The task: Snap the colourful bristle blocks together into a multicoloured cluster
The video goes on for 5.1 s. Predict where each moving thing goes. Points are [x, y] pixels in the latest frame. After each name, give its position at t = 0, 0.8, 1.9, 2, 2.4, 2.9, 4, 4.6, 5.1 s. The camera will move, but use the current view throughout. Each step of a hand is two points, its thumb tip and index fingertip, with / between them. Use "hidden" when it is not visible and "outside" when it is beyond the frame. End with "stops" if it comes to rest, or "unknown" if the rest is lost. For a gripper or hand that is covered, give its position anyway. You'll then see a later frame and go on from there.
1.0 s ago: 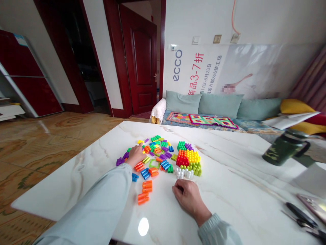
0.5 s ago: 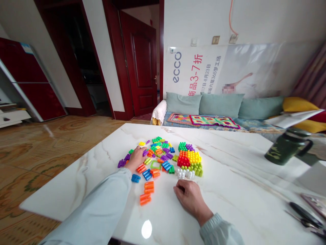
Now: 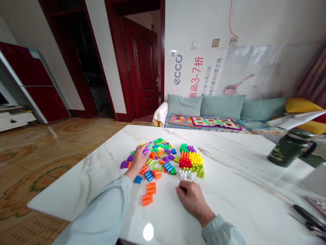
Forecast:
purple bristle block: [146, 151] [169, 178] [160, 171] [159, 171] [161, 173] [160, 173] hidden hidden hidden
yellow bristle block: hidden [180, 181] [165, 178] [166, 181] hidden hidden [174, 178] stops
small green bristle block: hidden [178, 173] [167, 169] [170, 171] [171, 174] [170, 175] [165, 175] stops
orange bristle block: [151, 188] [151, 188] [151, 188] [151, 188] [151, 188] [151, 188] hidden [158, 178] [157, 175]
left hand: [149, 153]/[151, 146] [176, 178]/[176, 171] unknown
right hand: [179, 189]/[180, 194] [178, 187]/[179, 178] [171, 174]/[171, 167] [170, 175]/[171, 167] [170, 177]/[170, 173] [170, 177]/[170, 174] [166, 185]/[162, 188] stops

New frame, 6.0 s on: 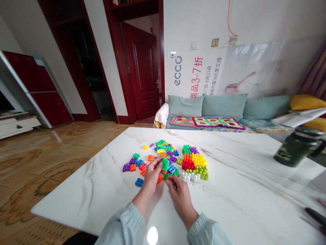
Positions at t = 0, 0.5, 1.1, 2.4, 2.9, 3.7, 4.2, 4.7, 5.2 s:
green bristle block stack: [166, 164] [168, 176] [171, 175] [170, 180] [166, 179] [161, 188] stops
green bristle block pair: hidden hidden hidden hidden hidden hidden hidden [168, 145] [159, 168]
left hand: [163, 161]/[163, 156] [170, 173]/[170, 169] [168, 172]/[169, 171] [167, 173]/[170, 176] [157, 170]/[160, 170] [162, 157]/[165, 155] [169, 149]/[169, 148] [169, 148]/[168, 145] [157, 171]/[155, 166]
right hand: [168, 182]/[166, 182] [170, 180]/[171, 172] [172, 179]/[176, 177] [171, 181]/[174, 180] [172, 176]/[175, 174] [165, 190]/[163, 188] [164, 191]/[162, 188] [163, 191]/[162, 188] [166, 187]/[164, 183]

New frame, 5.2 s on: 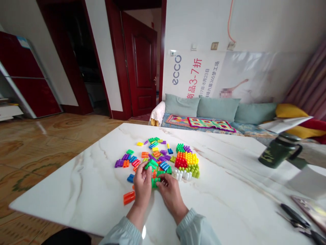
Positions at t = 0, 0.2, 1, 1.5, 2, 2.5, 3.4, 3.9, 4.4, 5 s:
green bristle block stack: [155, 182] [159, 177] [195, 177] stops
green bristle block pair: [152, 165] [153, 166] [163, 168] [165, 173] [172, 181] [175, 181] [193, 181] stops
left hand: [150, 167]/[148, 162] [153, 168]/[151, 163] [159, 171]/[160, 166] [162, 174]/[165, 170] [170, 185]/[171, 180] [174, 187]/[173, 184] [169, 183]/[173, 182] [169, 183]/[172, 182] [156, 171]/[158, 178] [155, 145]/[157, 136]
right hand: [159, 183]/[157, 179] [162, 179]/[162, 176] [199, 177]/[200, 176] [185, 180]/[187, 175] [174, 184]/[175, 182] [179, 182]/[182, 179] [200, 182]/[198, 178] [199, 180]/[201, 177] [157, 181]/[153, 183] [153, 187]/[151, 189]

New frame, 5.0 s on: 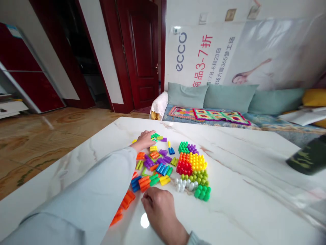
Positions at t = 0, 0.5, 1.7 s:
bunch of green bristle blocks: [155, 137] [155, 139] [145, 172]
left hand: [153, 143]/[155, 133] [154, 145]/[159, 138] [140, 168]/[141, 161]
right hand: [147, 200]/[144, 203] [145, 201]/[144, 202] [153, 188]/[151, 190]

